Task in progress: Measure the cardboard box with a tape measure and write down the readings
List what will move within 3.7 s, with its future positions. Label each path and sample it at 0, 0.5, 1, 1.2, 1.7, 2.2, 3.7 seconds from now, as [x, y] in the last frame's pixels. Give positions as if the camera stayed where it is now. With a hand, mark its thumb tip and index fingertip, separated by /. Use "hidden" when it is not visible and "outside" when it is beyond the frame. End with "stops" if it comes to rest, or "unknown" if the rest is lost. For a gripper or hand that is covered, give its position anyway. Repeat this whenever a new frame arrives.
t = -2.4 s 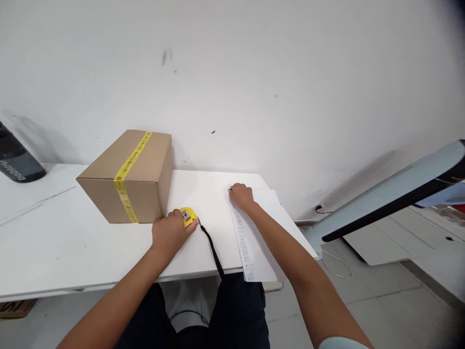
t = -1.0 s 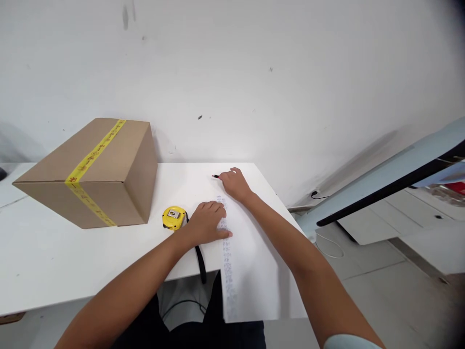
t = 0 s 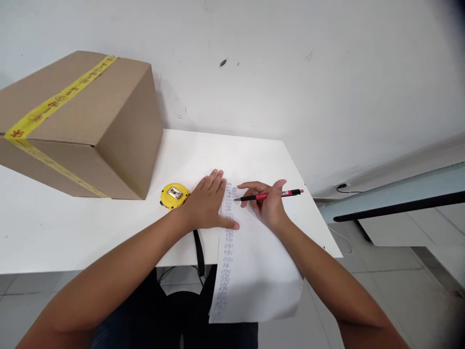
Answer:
red and black pen: [269, 196] [267, 201] [264, 202] [264, 201] [262, 199] [263, 198] [259, 200]
right hand: [275, 175]/[235, 187] [233, 191]/[247, 206] [233, 194]/[249, 206] [233, 194]/[250, 206] [234, 194]/[250, 205] [236, 193]/[250, 206] [236, 189]/[245, 205]

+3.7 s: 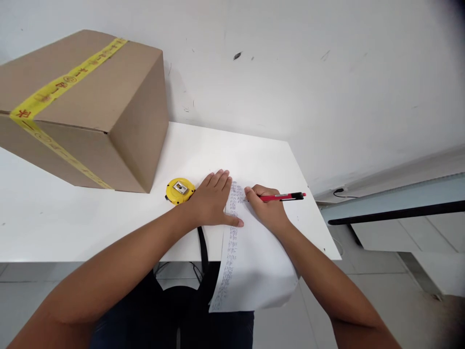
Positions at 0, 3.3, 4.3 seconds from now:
yellow tape measure with black strap: [179, 191] hidden [158, 121]
red and black pen: [276, 198] [249, 187] [249, 187]
left hand: [245, 226]/[231, 178] outside outside

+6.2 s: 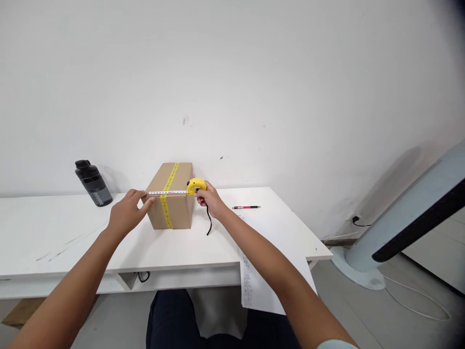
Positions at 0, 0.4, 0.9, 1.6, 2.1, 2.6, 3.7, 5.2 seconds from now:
brown cardboard box with yellow tape: [170, 196] [170, 196] [170, 196] [170, 196] [170, 196] [179, 196] [196, 221] [196, 221]
yellow tape measure with black strap: [196, 186] [197, 186] [196, 188] [215, 227] [243, 262] [267, 278] [237, 265] [257, 208]
left hand: [152, 198]/[147, 195] [153, 200]/[147, 196] [150, 199]/[146, 198] [185, 244]/[190, 241] [219, 250]/[213, 226] [185, 201]/[176, 192] [165, 272]/[185, 266] [146, 231]/[147, 219]
right hand: [196, 195]/[197, 187] [197, 195]/[197, 188] [196, 198]/[196, 189] [215, 237]/[212, 227] [246, 265]/[239, 259] [275, 282]/[262, 278] [239, 271]/[232, 253] [257, 215]/[255, 198]

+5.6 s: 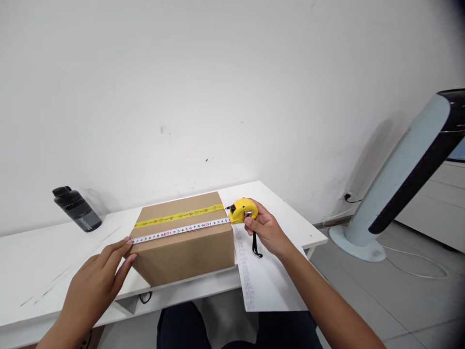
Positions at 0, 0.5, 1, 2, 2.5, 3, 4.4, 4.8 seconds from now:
brown cardboard box with yellow tape: [183, 238] [183, 238] [183, 238] [185, 229] [186, 247] [181, 254] stops
yellow tape measure with black strap: [243, 210] [251, 224] [240, 290] [226, 287] [253, 316] [261, 315] [256, 275] [256, 257]
left hand: [131, 256]/[131, 245] [136, 268]/[136, 270] [222, 309]/[221, 310] unknown
right hand: [244, 218]/[240, 201] [252, 234]/[246, 212] [246, 306]/[235, 272] [228, 285]/[235, 249] [269, 322]/[238, 247] [275, 318]/[236, 246] [256, 287]/[255, 244] [252, 264]/[263, 240]

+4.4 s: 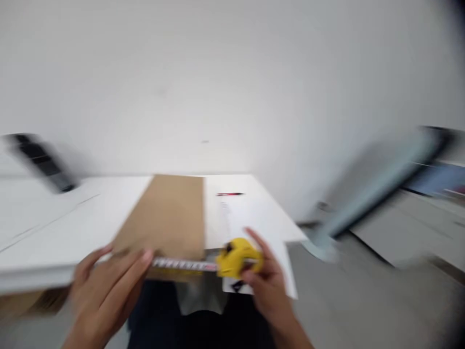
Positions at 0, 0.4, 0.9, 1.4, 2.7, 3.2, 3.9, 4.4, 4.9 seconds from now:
brown cardboard box with yellow tape: [167, 225] [167, 225] [167, 225] [167, 225] [158, 205] [161, 196] [163, 175] stops
yellow tape measure with black strap: [239, 260] [240, 243] [226, 242] [221, 237] [196, 212] [194, 194] [201, 225] [206, 209] [204, 205]
left hand: [130, 263]/[140, 255] [89, 251]/[94, 246] [114, 276]/[112, 242] [121, 259]/[114, 231] [116, 223]/[110, 211] [122, 201]/[121, 194] [183, 235]/[189, 226] [205, 210]/[210, 201] [210, 202]/[209, 198]
right hand: [239, 271]/[242, 231] [237, 249]/[250, 228] [220, 252]/[238, 229] [219, 250]/[230, 228] [197, 220]/[201, 204] [194, 202]/[198, 185] [202, 224]/[200, 217] [207, 211]/[203, 208] [232, 192]/[229, 195]

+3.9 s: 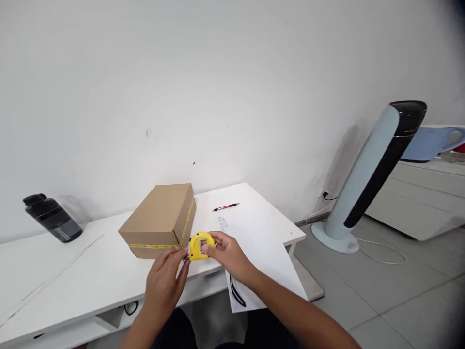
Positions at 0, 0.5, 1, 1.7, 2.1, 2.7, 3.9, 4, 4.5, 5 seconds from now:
yellow tape measure with black strap: [201, 246] [208, 229] [206, 226] [208, 220] stops
red and black pen: [226, 207] [226, 207] [223, 210] [244, 209] [237, 211] [239, 216] stops
left hand: [186, 260]/[189, 250] [208, 230]/[211, 220] [212, 222]/[210, 217] [210, 220]/[213, 220] stops
right hand: [200, 246]/[200, 239] [209, 231]/[205, 229] [231, 207]/[230, 210] [229, 209]/[229, 199] [223, 214]/[223, 217] [227, 222]/[228, 226] stops

